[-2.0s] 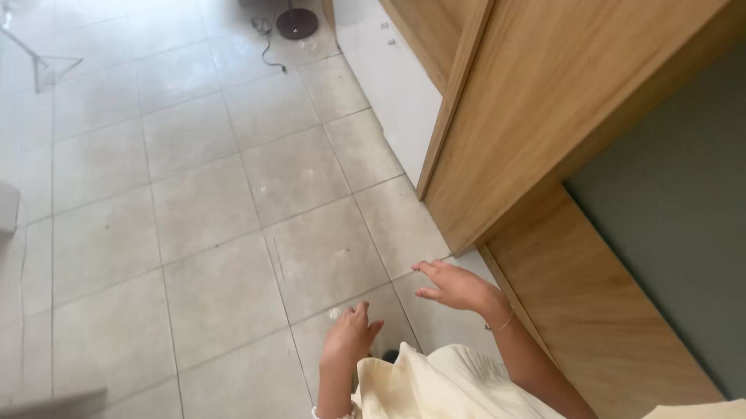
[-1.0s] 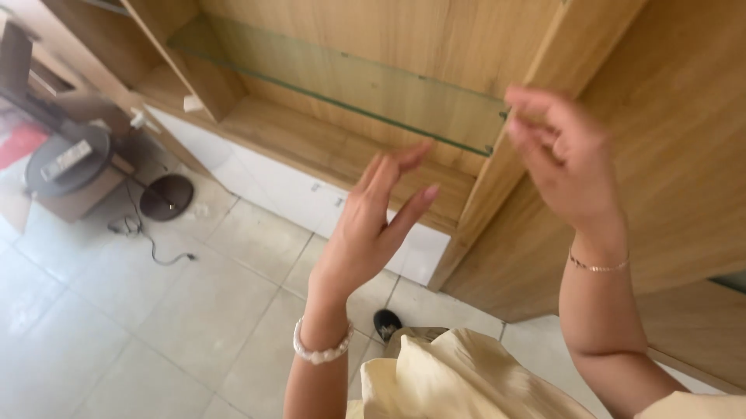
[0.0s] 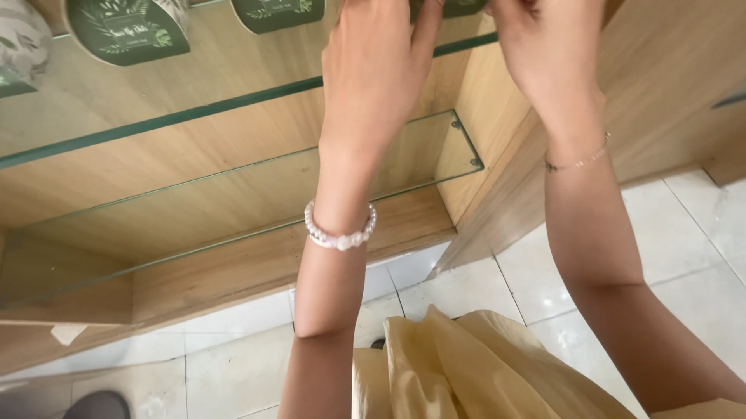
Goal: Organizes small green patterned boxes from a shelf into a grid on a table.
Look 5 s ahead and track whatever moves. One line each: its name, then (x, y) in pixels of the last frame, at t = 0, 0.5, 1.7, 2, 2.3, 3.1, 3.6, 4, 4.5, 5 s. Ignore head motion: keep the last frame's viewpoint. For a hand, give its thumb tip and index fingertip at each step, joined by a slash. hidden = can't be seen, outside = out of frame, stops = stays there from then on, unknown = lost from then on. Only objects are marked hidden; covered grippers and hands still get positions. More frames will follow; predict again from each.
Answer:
small green and white leaf-patterned box: (460, 6) (547, 203) outside outside outside outside outside outside outside outside
left hand: (433, 1)/outside (532, 241)/(509, 171) outside outside outside outside outside outside outside outside

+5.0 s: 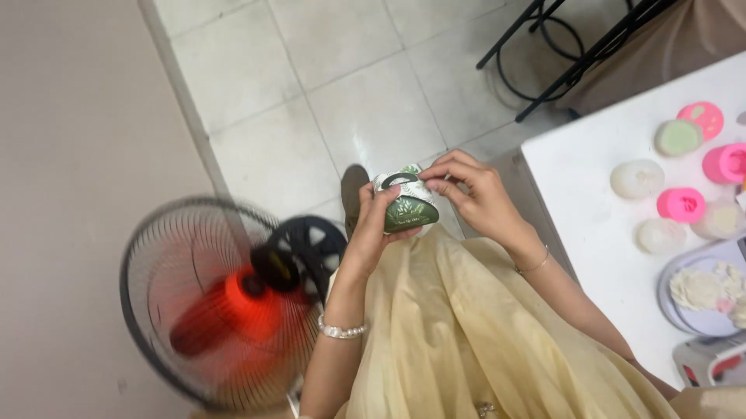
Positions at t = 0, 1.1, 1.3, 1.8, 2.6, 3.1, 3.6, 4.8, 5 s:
small green and white leaf-patterned box: (407, 200) outside outside outside outside outside outside outside outside
left hand: (391, 185)/(387, 180) outside outside outside outside outside outside outside outside
right hand: (431, 182)/(421, 174) outside outside outside outside outside outside outside outside

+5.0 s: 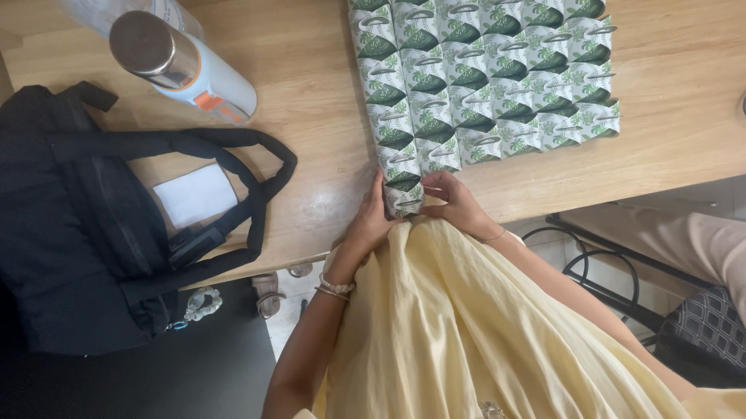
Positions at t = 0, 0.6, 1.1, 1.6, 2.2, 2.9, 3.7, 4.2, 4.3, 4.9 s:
left hand: (411, 221)/(376, 167) (407, 219)/(377, 165) (406, 218)/(380, 171) (426, 251)/(377, 227) (461, 364)/(427, 370) outside outside outside outside outside
right hand: (424, 211)/(426, 185) (425, 201)/(428, 185) (425, 199)/(428, 187) (459, 215)/(455, 210) (453, 296)/(450, 292) outside outside outside outside outside

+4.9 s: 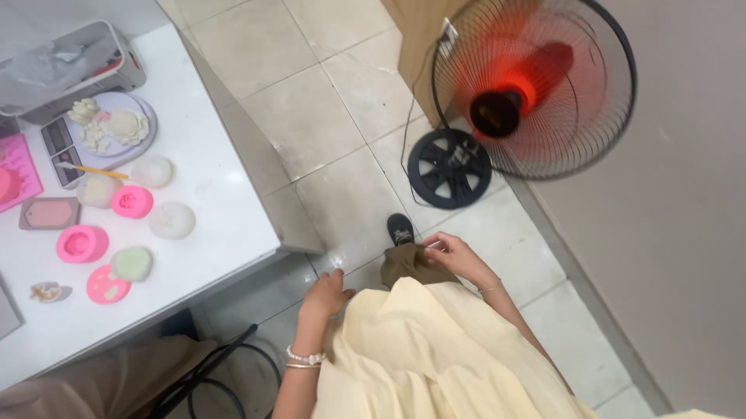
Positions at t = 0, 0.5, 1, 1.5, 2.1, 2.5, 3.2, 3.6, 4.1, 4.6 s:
left hand: (353, 291)/(339, 273) (352, 151)/(336, 144) (265, 12)/(254, 10) outside outside outside outside outside outside outside
right hand: (428, 252)/(423, 247) (396, 79)/(392, 81) outside outside outside outside outside outside outside outside

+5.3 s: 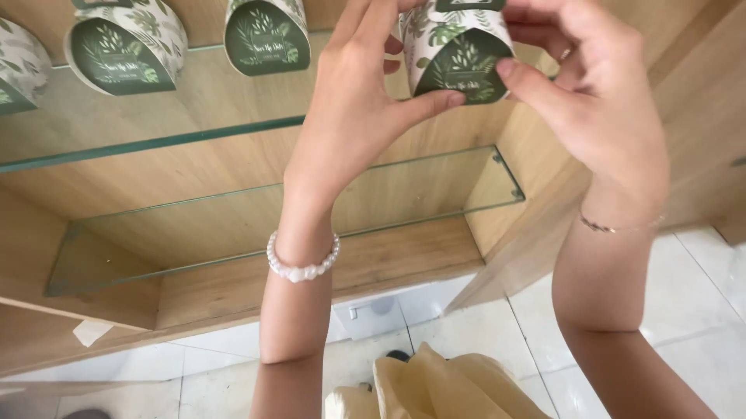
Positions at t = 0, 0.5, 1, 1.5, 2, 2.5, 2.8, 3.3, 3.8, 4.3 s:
small green and white leaf-patterned box: (457, 51) (479, 307) outside outside outside outside outside outside outside outside
left hand: (458, 99)/outside (477, 353)/(470, 259) outside/(616, 408) outside outside outside outside outside outside outside
right hand: (497, 67)/(498, 6) (525, 325)/(522, 288) outside outside outside outside outside outside outside outside

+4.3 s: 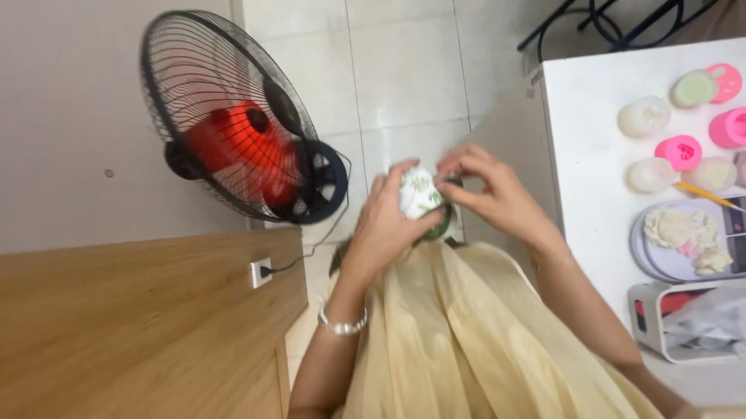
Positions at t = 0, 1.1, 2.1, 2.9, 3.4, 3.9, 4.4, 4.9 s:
small green and white leaf-patterned box: (424, 201) outside outside outside outside outside outside outside
left hand: (444, 218)/(415, 165) outside outside outside outside outside outside outside
right hand: (441, 194)/(438, 184) outside outside outside outside outside outside outside

